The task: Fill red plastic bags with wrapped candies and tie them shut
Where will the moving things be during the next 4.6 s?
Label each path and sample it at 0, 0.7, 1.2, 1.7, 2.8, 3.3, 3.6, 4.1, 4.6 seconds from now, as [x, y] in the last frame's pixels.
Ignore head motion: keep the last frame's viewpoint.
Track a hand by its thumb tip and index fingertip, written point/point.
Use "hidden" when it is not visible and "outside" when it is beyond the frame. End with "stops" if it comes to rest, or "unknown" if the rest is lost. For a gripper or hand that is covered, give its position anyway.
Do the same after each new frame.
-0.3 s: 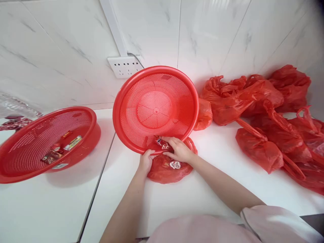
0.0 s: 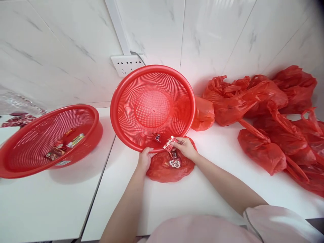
red plastic colander: [153, 109] [151, 109] [151, 109] [151, 109] [156, 109] [168, 107] [161, 107] [153, 107] [156, 107]
red and white candy packet: [170, 143] [169, 141] [175, 138] [172, 143] hidden hidden hidden hidden hidden
small red candy packet: [157, 137] [157, 137] [157, 137] [157, 137] [157, 137] [159, 143] [168, 149] [175, 147] [174, 149]
right hand: [170, 144]/[168, 143] [174, 143]/[169, 137] [173, 140]/[179, 146] [173, 144]/[178, 145] [171, 148]/[171, 149] [162, 158]/[159, 136] [165, 155]/[163, 150] [173, 142]/[174, 151] [173, 141]/[176, 154]

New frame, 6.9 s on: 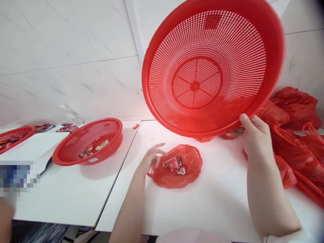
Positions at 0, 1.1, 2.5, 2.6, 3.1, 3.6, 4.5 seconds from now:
red plastic colander: [209, 71] [222, 67] [60, 171] [71, 163] stops
red plastic colander: [89, 142] [122, 127] [140, 127] [142, 127] stops
red plastic bag: [176, 167] [176, 167] [176, 167] [176, 167] [174, 167] [174, 160] [184, 163]
left hand: [158, 148]/[162, 144] [100, 154]/[115, 150] unknown
right hand: [241, 115]/[236, 117] [262, 111]/[253, 112] [94, 183]/[95, 184] [95, 202]/[91, 197] unknown

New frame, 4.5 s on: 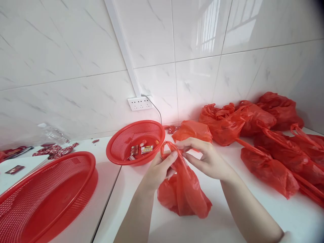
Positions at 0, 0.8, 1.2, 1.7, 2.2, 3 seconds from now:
red plastic bag: [184, 186] [179, 174] [173, 169] [177, 162] [188, 177] [194, 164]
left hand: [177, 150]/[176, 162] [162, 138]/[173, 134] [170, 144]/[181, 145] [167, 149]/[176, 158] [167, 142]/[174, 149] [155, 149]/[153, 159]
right hand: [186, 153]/[176, 144] [194, 176]/[192, 177] [184, 160]/[174, 142] [183, 158]/[176, 141] [199, 128]/[199, 136] [221, 121]/[223, 134]

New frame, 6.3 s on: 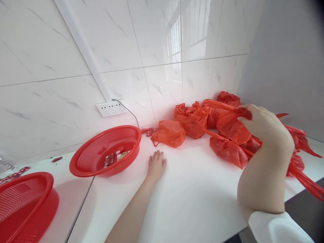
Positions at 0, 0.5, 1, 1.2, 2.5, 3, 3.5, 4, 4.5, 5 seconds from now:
red plastic colander: [107, 151] [107, 151] [107, 151] [107, 151] [107, 151] [107, 151] [111, 153] [113, 149] [131, 142] [156, 140]
red plastic bag: [233, 125] [235, 133] stops
red plastic bag: [169, 134] [169, 135] [167, 164] [162, 162] [160, 162] [157, 180] [156, 187] [146, 193] stops
left hand: [165, 160]/[163, 153] [161, 155]/[155, 142] [151, 156]/[155, 156] [150, 155]/[153, 153] [160, 188]/[160, 187] [147, 193]/[150, 175] [114, 167]/[134, 168] [120, 175]/[121, 169] [140, 179]/[145, 172] [151, 186]/[154, 178]
right hand: [243, 118]/[240, 109] [182, 137]/[177, 139] [182, 137]/[174, 139] [171, 158]/[168, 164] [167, 178]/[162, 176] unknown

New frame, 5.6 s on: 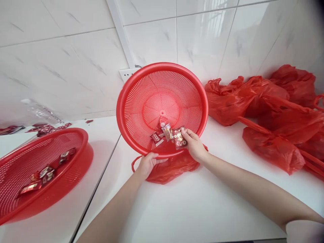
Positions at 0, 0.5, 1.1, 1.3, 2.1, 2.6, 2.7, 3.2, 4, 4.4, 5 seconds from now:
red plastic colander: [163, 111] [160, 112] [162, 113] [162, 113] [164, 112] [165, 112] [164, 112] [164, 112] [159, 109] [129, 99] [143, 101]
dark red patterned snack packet: [180, 138] [173, 150] [172, 148] [184, 152] [185, 150] [178, 157] [177, 158] [177, 157] [176, 148] [167, 157] [164, 162]
left hand: [159, 153]/[162, 144] [157, 154]/[163, 148] [157, 153]/[162, 148] [157, 154]/[163, 149] [158, 154]/[163, 146] [158, 154]/[163, 145] [159, 154]/[163, 146] [158, 154]/[163, 146] [156, 152]/[160, 143] [145, 145]/[148, 140] [151, 148]/[154, 139]
right hand: [181, 131]/[179, 136] [169, 148]/[167, 156] [173, 150]/[170, 147] [179, 142]/[179, 149] [191, 131]/[178, 147] [171, 147]/[166, 146] [171, 147]/[165, 148] [171, 149]/[166, 147] [171, 148]/[166, 147] [179, 156]/[168, 149] [170, 178]/[162, 159]

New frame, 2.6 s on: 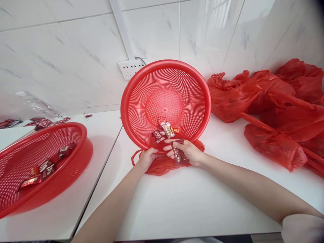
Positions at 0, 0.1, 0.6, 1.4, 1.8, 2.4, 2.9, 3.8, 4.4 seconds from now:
red plastic colander: [166, 107] [166, 107] [165, 107] [160, 104] [129, 91] [144, 94] [156, 97] [148, 97] [146, 100]
dark red patterned snack packet: [180, 153] [179, 154] [179, 154] [178, 144] [168, 154] [165, 158] stops
red candy packet with white lettering: [158, 136] [158, 136] [158, 136] [158, 136] [158, 136] [158, 136] [158, 136] [160, 151] hidden
left hand: [158, 150]/[163, 141] [159, 150]/[164, 142] [158, 150]/[163, 142] [156, 148]/[160, 139] [145, 141]/[148, 135] [152, 144]/[155, 135] [159, 148]/[162, 139] [152, 144]/[154, 136] [153, 144]/[156, 135]
right hand: [172, 143]/[166, 142] [172, 143]/[166, 144] [172, 145]/[166, 143] [171, 144]/[166, 143] [179, 152]/[169, 145] [170, 174]/[162, 155] [170, 155]/[166, 148] [171, 160]/[162, 157] [174, 150]/[167, 146]

